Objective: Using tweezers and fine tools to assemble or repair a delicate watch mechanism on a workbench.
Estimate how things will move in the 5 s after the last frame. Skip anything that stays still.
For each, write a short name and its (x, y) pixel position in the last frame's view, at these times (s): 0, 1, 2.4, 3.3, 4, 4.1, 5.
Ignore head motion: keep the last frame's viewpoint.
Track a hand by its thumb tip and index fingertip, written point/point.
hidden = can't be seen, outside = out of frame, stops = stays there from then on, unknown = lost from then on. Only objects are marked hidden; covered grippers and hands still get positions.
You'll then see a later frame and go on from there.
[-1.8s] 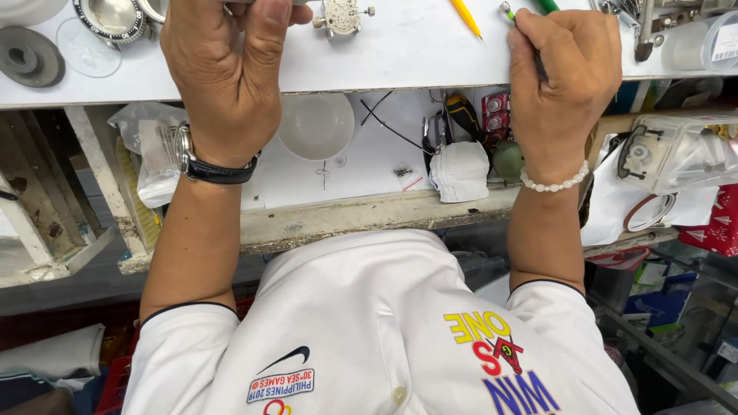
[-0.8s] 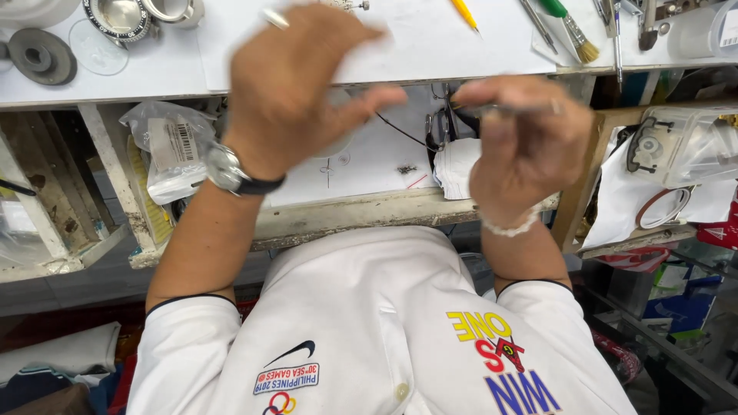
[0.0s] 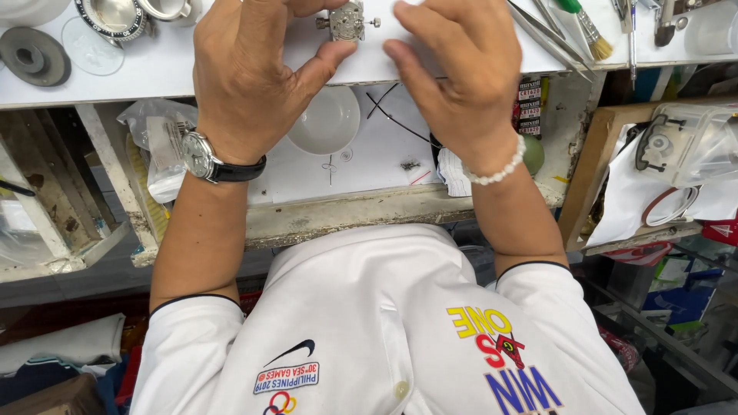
left hand: (357, 33)/outside (355, 35)/outside (358, 37)/outside (351, 38)/outside (357, 42)/outside (341, 48)/outside (338, 52)/outside
right hand: (391, 34)/(404, 10) (376, 20)/(380, 22) (379, 18)/(376, 30) (376, 31)/(384, 15) (468, 40)/(481, 21) (422, 37)/(432, 21) outside

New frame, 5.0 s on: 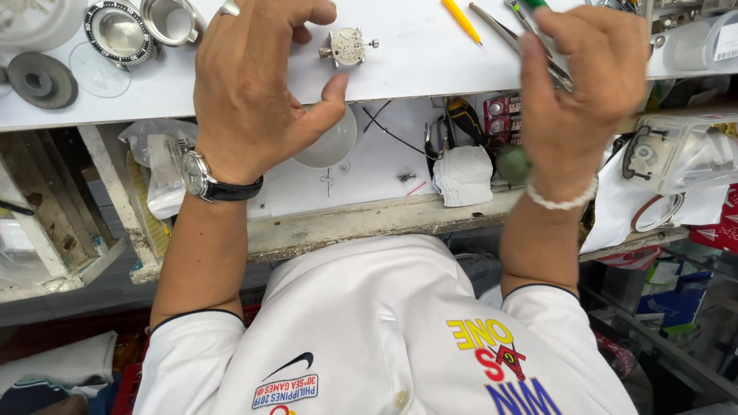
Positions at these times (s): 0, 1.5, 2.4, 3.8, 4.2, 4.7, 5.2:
watch movement in metal holder: (347, 47) (335, 29) (336, 28) (336, 37) stops
steel tweezers: (518, 44) (416, 71) (424, 78) (415, 57) (411, 59) (413, 55) (418, 49)
left hand: (338, 73)/(321, 17) (330, 45)/(314, 8) (329, 42)/(310, 8) (342, 85)/(289, 100) (346, 66)/(298, 71) (322, 54)/(314, 30) (322, 52)/(314, 28)
right hand: (527, 23)/(543, 14) (399, 49)/(406, 28) (409, 65)/(417, 46) (400, 44)/(406, 23) (399, 45)/(407, 26) (402, 47)/(408, 23) (409, 44)/(417, 23)

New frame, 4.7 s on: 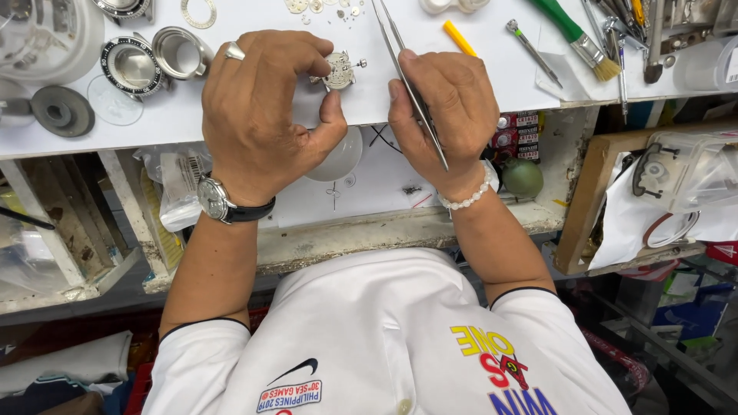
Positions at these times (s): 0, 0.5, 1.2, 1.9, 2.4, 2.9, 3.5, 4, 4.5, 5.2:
steel tweezers: (412, 88) (417, 82) (421, 72) outside outside (433, 23) (400, 75) (405, 68) (400, 69) (391, 78)
left hand: (323, 87)/(314, 67) (323, 85)/(314, 66) (322, 84)/(314, 64) (324, 83)/(311, 64) (321, 83)/(313, 63) (326, 90)/(300, 80) (331, 138)/(286, 142) (336, 136)/(290, 138) (335, 133)/(290, 135) (325, 111)/(289, 102)
right hand: (401, 80)/(405, 59) (408, 76)/(414, 58) (412, 79)/(416, 60) outside outside unknown

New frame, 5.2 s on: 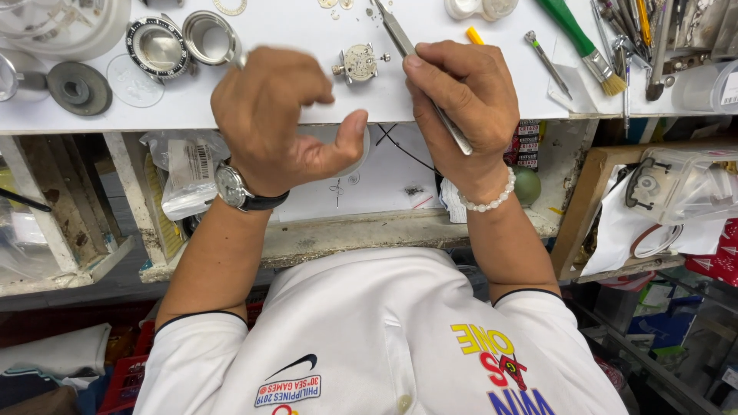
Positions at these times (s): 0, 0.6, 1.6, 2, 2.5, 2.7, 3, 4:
steel tweezers: (422, 75) (432, 70) (576, 129) (481, 101) (462, 106) (456, 105) (459, 104) (560, 97)
left hand: (358, 102)/(323, 91) (332, 74)/(338, 73) (379, 83)/(348, 35) (373, 89)/(347, 42) (383, 88)/(348, 53) (380, 81)/(351, 51) (379, 89)/(348, 52) (372, 89)/(344, 54)
right hand: (419, 74)/(414, 64) (403, 64)/(403, 47) (566, 123)/(571, 96) (463, 90)/(477, 68) (452, 95)/(465, 75) (448, 97)/(457, 80) (450, 97)/(461, 78) (549, 84)/(563, 68)

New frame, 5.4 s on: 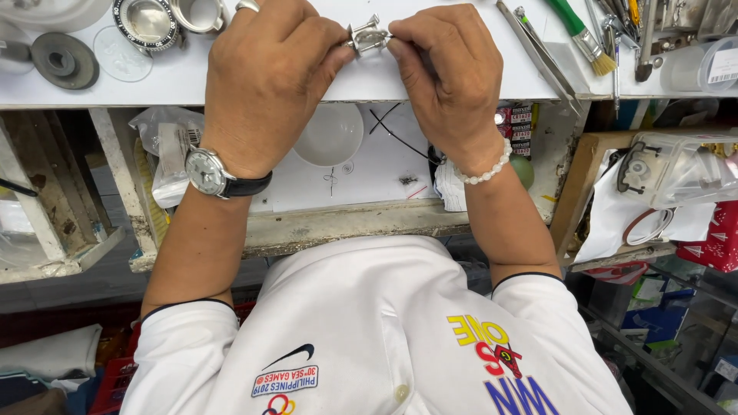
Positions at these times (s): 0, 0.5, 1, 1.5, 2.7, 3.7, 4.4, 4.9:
left hand: (348, 35)/(327, 41) (337, 34)/(333, 34) (335, 34)/(332, 35) (334, 38)/(346, 9) (360, 37)/(339, 44) (327, 35)/(329, 30) (331, 38)/(333, 22) (335, 35)/(334, 26)
right hand: (397, 35)/(399, 27) (399, 30)/(395, 32) (397, 33)/(397, 30) (399, 26)/(397, 25) (383, 36)/(383, 32) (390, 27)/(387, 30) (367, 52)/(377, 16) (363, 51)/(375, 16)

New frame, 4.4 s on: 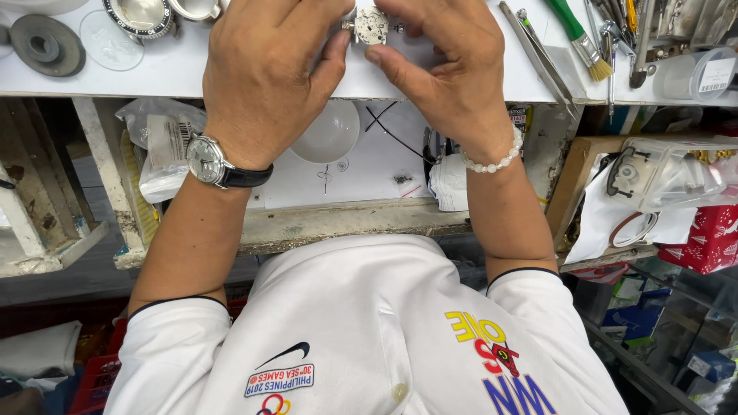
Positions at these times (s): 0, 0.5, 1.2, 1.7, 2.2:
left hand: (334, 29)/(338, 13) (338, 27)/(339, 17) (341, 27)/(345, 11) (347, 16)/(353, 14) (347, 26)/(347, 21)

